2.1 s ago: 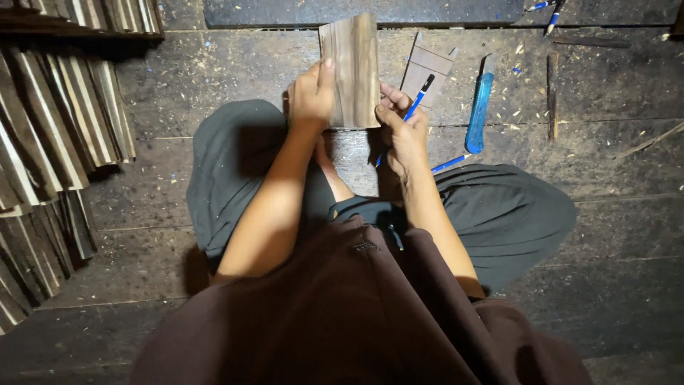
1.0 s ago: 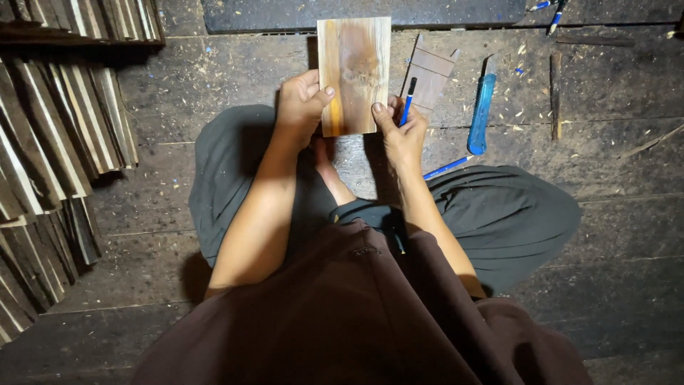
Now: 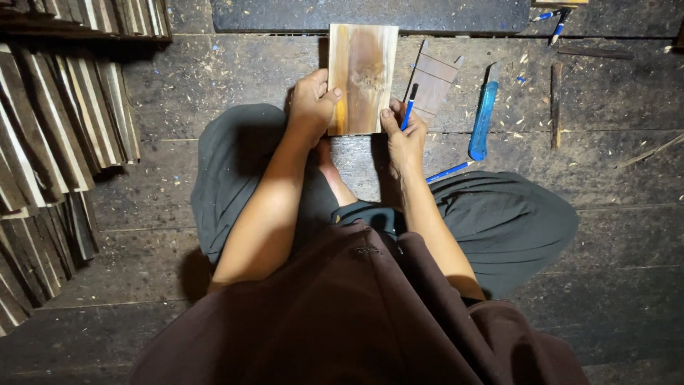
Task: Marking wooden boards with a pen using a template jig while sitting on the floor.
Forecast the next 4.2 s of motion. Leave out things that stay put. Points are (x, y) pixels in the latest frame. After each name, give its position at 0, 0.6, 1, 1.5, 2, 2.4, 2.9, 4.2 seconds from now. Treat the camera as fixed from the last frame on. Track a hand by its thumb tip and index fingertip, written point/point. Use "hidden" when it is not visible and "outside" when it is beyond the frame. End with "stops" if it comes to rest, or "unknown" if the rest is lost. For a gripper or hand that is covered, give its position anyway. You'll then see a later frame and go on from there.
rectangular wooden board: (360, 79) (353, 74) (375, 85) (360, 85) stops
tapered brown template jig: (433, 84) (433, 84) (433, 84) (433, 84) (432, 83) (424, 91) (359, 89) (358, 81)
blue pencil with black end: (407, 115) (365, 116) (404, 128) (403, 123) (419, 111) (433, 124) (383, 122) (429, 126)
left hand: (339, 90)/(347, 75) (352, 92)/(347, 75) (335, 92)/(332, 69) (334, 132)/(336, 75) (332, 129)/(342, 67) (358, 126)/(338, 60) (334, 100)/(330, 69) (316, 92)/(316, 52)
right hand: (383, 110)/(387, 103) (337, 134)/(358, 95) (378, 132)/(391, 123) (372, 124)/(382, 107) (392, 113)/(428, 93) (396, 124)/(439, 102) (349, 123)/(379, 102) (418, 111)/(414, 110)

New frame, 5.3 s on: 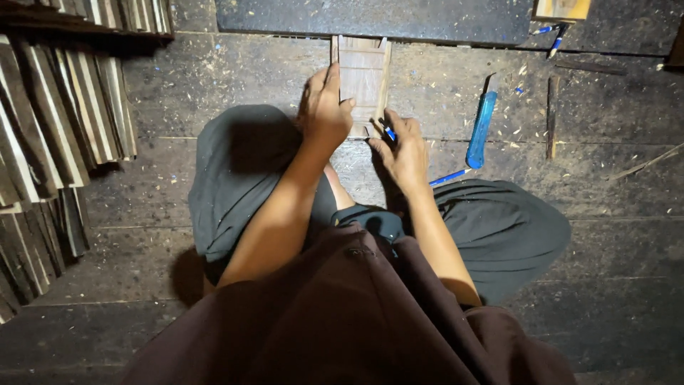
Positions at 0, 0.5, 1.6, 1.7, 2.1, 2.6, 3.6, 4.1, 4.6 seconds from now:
rectangular wooden board: (359, 87) (378, 89) stops
tapered brown template jig: (360, 86) (374, 89) (379, 87) stops
blue pencil with black end: (391, 136) (405, 134) (399, 132) (399, 132) (398, 132) (401, 133) (402, 128) (486, 134) (455, 118)
left hand: (349, 104)/(335, 67) (370, 108)/(359, 67) (366, 119)/(369, 73) (360, 120)/(369, 73) (358, 124)/(368, 74) (371, 129)/(368, 73) (370, 130)/(368, 74) (380, 122)/(375, 78) (382, 133)/(385, 90)
right hand: (371, 140)/(389, 110) (396, 134)/(405, 113) (386, 134)/(399, 113) (386, 134)/(399, 113) (387, 133)/(398, 114) (386, 134)/(400, 113) (387, 129)/(402, 107) (510, 126)/(483, 118) (458, 112)/(450, 113)

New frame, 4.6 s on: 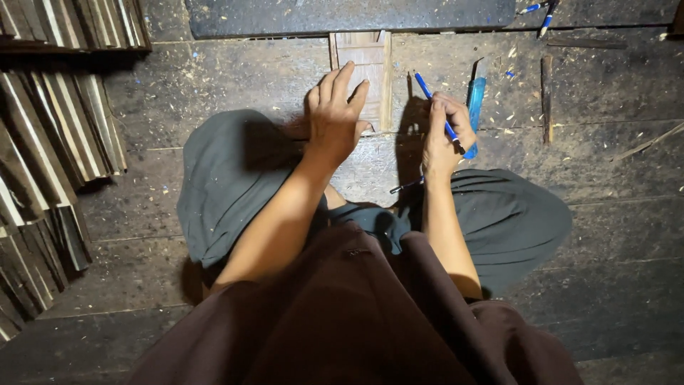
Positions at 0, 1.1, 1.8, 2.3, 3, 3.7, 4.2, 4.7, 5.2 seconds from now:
rectangular wooden board: (360, 83) (360, 83) (360, 83) (362, 81) (369, 73) (375, 91) (368, 89) (361, 89) (368, 81)
tapered brown template jig: (359, 82) (362, 79) (381, 78) (421, 81) stops
blue pencil with black end: (438, 109) (399, 118) (402, 118) (402, 129) (363, 135) (410, 154) (409, 145) (401, 146) (411, 137)
left hand: (368, 128)/(365, 84) (363, 128)/(352, 76) (333, 106)/(340, 66) (334, 102)/(331, 65) (354, 92)/(343, 66) (346, 100)/(343, 70) (356, 96)/(333, 63) (338, 75)/(322, 51) (342, 91)/(331, 59)
right hand: (440, 102)/(433, 104) (372, 123)/(384, 97) (360, 117)/(398, 108) (386, 107)/(396, 106) (343, 136)/(369, 101) (394, 133)/(397, 133) (388, 132)/(388, 123) (378, 135)/(375, 125) (392, 124)/(399, 113)

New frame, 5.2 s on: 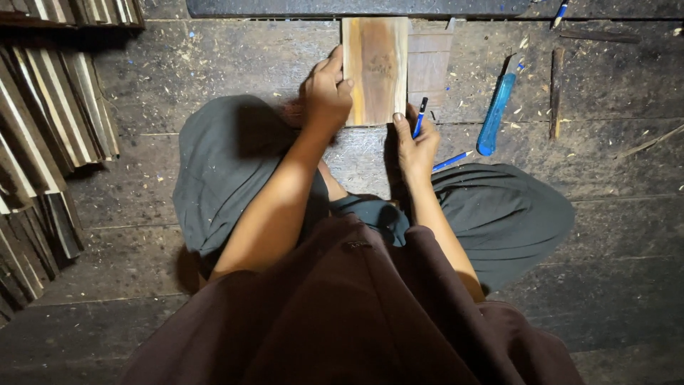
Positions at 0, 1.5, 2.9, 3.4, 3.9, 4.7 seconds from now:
tapered brown template jig: (427, 70) (440, 72) (380, 69) stops
blue pencil with black end: (417, 130) (449, 124) (405, 118) (406, 116) (460, 123) (443, 54)
left hand: (347, 80)/(337, 45) (371, 113)/(365, 48) (356, 99)/(356, 53) (370, 115)/(367, 55) (381, 118)/(375, 62) (380, 116)/(374, 64)
right hand: (398, 116)/(405, 105) (414, 115)/(445, 109) (384, 113)/(401, 104) (383, 113)/(401, 104) (476, 105)/(452, 106) (433, 45)/(428, 51)

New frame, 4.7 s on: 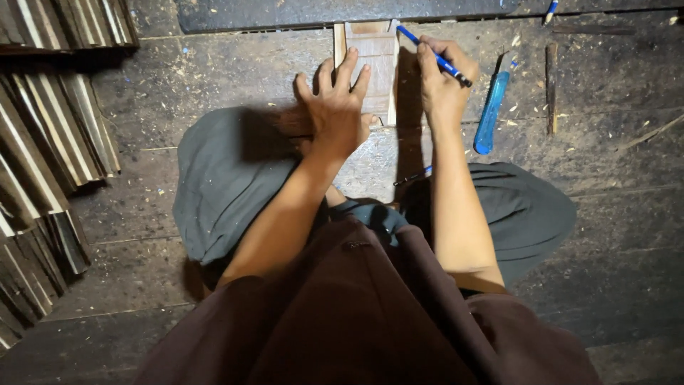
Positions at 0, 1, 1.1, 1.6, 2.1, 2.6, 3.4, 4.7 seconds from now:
blue pencil with black end: (433, 56) (421, 142) (426, 118) (423, 163) (427, 115) (428, 147) (418, 164) (354, 133)
left hand: (375, 119)/(365, 69) (368, 120)/(365, 70) (369, 121)/(365, 70) (370, 121)/(365, 70) (367, 121)/(366, 71) (367, 121)/(365, 73) (375, 121)/(365, 73) (366, 50)/outside
right hand: (423, 47)/(419, 53) (412, 129)/(408, 133) (416, 103)/(411, 113) (417, 148)/(411, 160) (419, 104)/(416, 113) (419, 133)/(414, 145) (413, 152)/(406, 165) (350, 133)/(350, 122)

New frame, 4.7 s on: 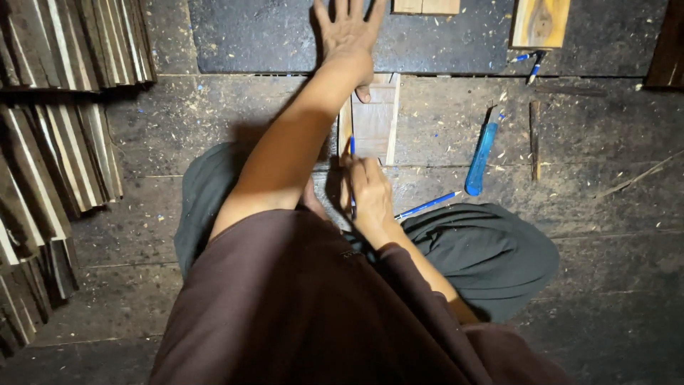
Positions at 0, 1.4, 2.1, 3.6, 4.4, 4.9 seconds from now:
blue pencil with black end: (353, 171) (350, 136) (429, 126) (407, 51) (429, 49) (393, 96)
left hand: (366, 95)/outside (370, 95)/outside (355, 118)/(365, 98) (363, 110)/(368, 103) (366, 111)/(368, 99) (359, 110)/(365, 101)
right hand: (349, 171)/(350, 160) (341, 156)/(345, 143) (416, 115)/(421, 114) (403, 72)/(397, 56) (408, 59)/(416, 59) (379, 87)/(383, 88)

